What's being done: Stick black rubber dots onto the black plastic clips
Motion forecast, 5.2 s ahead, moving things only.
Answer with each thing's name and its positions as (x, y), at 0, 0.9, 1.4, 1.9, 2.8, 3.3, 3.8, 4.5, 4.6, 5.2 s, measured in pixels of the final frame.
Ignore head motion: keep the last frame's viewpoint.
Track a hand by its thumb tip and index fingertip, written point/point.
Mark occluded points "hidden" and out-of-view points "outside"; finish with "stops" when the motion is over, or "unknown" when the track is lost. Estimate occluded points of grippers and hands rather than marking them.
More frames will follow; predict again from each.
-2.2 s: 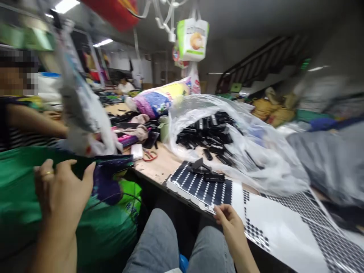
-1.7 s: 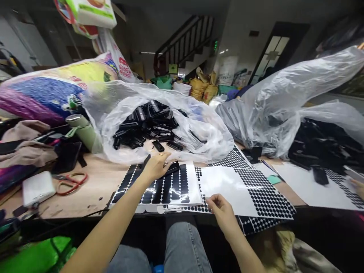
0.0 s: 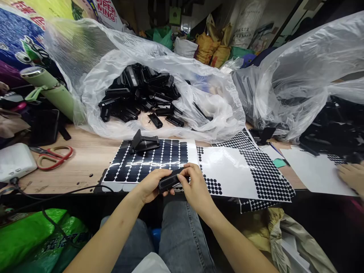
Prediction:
black plastic clip: (172, 180) (163, 172) (163, 177) (168, 184) (171, 186) hidden hidden hidden hidden hidden
black plastic clip: (155, 121) (155, 121) (155, 121) (155, 121) (155, 121) (155, 121) (161, 139) (172, 175) (172, 175) (168, 175)
left hand: (174, 171)/(175, 179) (161, 167)/(164, 172) (160, 170)/(164, 177) (171, 174)/(174, 180) (175, 175)/(177, 182) (161, 124)/(157, 112) (170, 115)/(167, 117) (173, 166)/(176, 171) (173, 166)/(175, 173) (165, 167)/(167, 173)
right hand: (183, 173)/(183, 176) (185, 143)/(184, 144) (181, 170)/(186, 174) (173, 182)/(176, 189) (177, 182)/(178, 190) (188, 172)/(194, 169) (204, 150)/(204, 151) (183, 167)/(183, 173) (183, 169)/(182, 174) (185, 145)/(186, 144)

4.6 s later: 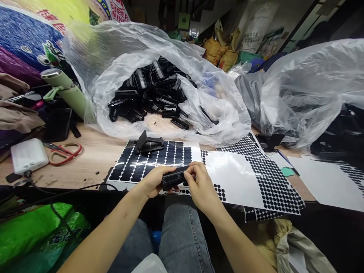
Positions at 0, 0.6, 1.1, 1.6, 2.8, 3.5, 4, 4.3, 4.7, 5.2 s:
black plastic clip: (175, 177) (171, 176) (169, 176) (171, 186) (174, 188) (153, 120) hidden hidden hidden hidden
black plastic clip: (180, 124) (180, 124) (180, 124) (180, 124) (180, 124) (180, 124) (180, 124) (174, 126) (157, 136) (166, 189)
left hand: (177, 168)/(180, 175) (169, 168)/(171, 175) (165, 168)/(168, 175) (176, 173)/(179, 181) (181, 175)/(182, 187) (162, 128)/(157, 132) unknown
right hand: (187, 171)/(187, 177) (189, 148)/(191, 147) (191, 147)/(190, 149) (179, 181)/(183, 188) (182, 182)/(183, 185) (198, 174)/(197, 178) (182, 127)/(184, 117) (177, 128)/(175, 127) (158, 145)/(168, 135) (177, 190)/(178, 198)

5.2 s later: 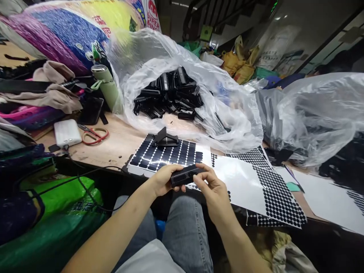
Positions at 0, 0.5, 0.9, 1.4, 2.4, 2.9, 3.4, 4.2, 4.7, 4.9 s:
black plastic clip: (185, 176) (191, 181) (193, 182) (195, 182) (193, 182) hidden hidden hidden hidden hidden
clear plastic bag of black clips: (181, 95) (181, 95) (181, 95) (181, 95) (181, 95) (181, 95) (181, 95) (190, 98) (194, 100) (186, 88)
left hand: (183, 167)/(187, 173) (191, 173)/(191, 178) (194, 175)/(194, 180) (194, 174)/(194, 181) (192, 174)/(193, 181) outside (177, 138)/(172, 129) (214, 134)/(211, 132) unknown
right hand: (199, 175)/(199, 183) (195, 182)/(194, 191) (198, 184)/(196, 195) (205, 177)/(210, 179) (202, 178)/(202, 183) (185, 182)/(190, 178) (212, 138)/(217, 136) unknown

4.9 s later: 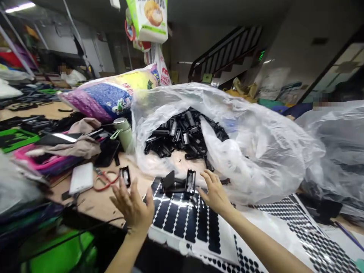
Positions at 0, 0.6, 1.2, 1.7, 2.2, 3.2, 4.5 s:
black plastic clip: (125, 177) (125, 177) (178, 207) (199, 224) (194, 230) (200, 230) (199, 230)
left hand: (152, 190)/(144, 178) (121, 249)/(123, 232) (166, 206)/(165, 206) (208, 243)/(203, 223) (206, 243)/(204, 225) stops
right hand: (202, 186)/(201, 172) (195, 216)/(197, 206) (242, 220)/(242, 223) (239, 220)/(238, 223) (212, 230)/(212, 236) (219, 202)/(221, 202) (221, 203)/(219, 206)

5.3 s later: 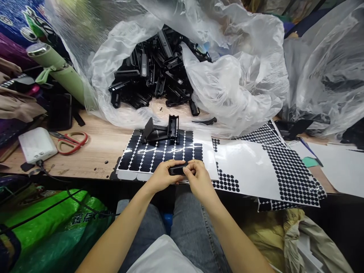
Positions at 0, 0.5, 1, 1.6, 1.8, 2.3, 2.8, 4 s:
black plastic clip: (179, 169) (178, 170) (168, 114) (169, 146) (156, 146) (170, 154) (173, 155) (172, 156)
black plastic clip: (173, 127) (173, 127) (174, 125) (182, 162) (175, 168) (175, 170) stops
left hand: (185, 177)/(186, 163) (185, 176)/(186, 162) (178, 135)/(173, 128) (162, 159)/(169, 155) (155, 164)/(161, 155) (178, 176)/(175, 164) (177, 179)/(176, 165) (174, 179)/(174, 165)
right hand: (186, 167)/(185, 173) (185, 167)/(184, 171) (220, 143)/(220, 142) (212, 151)/(210, 155) (189, 157)/(189, 160) (183, 162)/(183, 166) (188, 155)/(189, 155) (189, 163)/(194, 168)

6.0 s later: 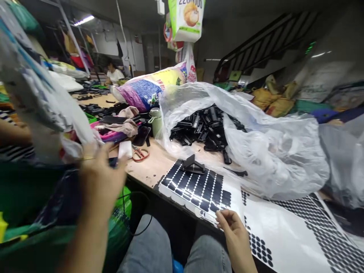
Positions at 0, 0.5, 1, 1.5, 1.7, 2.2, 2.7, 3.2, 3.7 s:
pair of black plastic clips: hidden (183, 131) (195, 150) (216, 184) (217, 189) (216, 190) (208, 184) (207, 186) (209, 192)
left hand: (132, 152)/(121, 142) (199, 139)/(189, 133) unknown

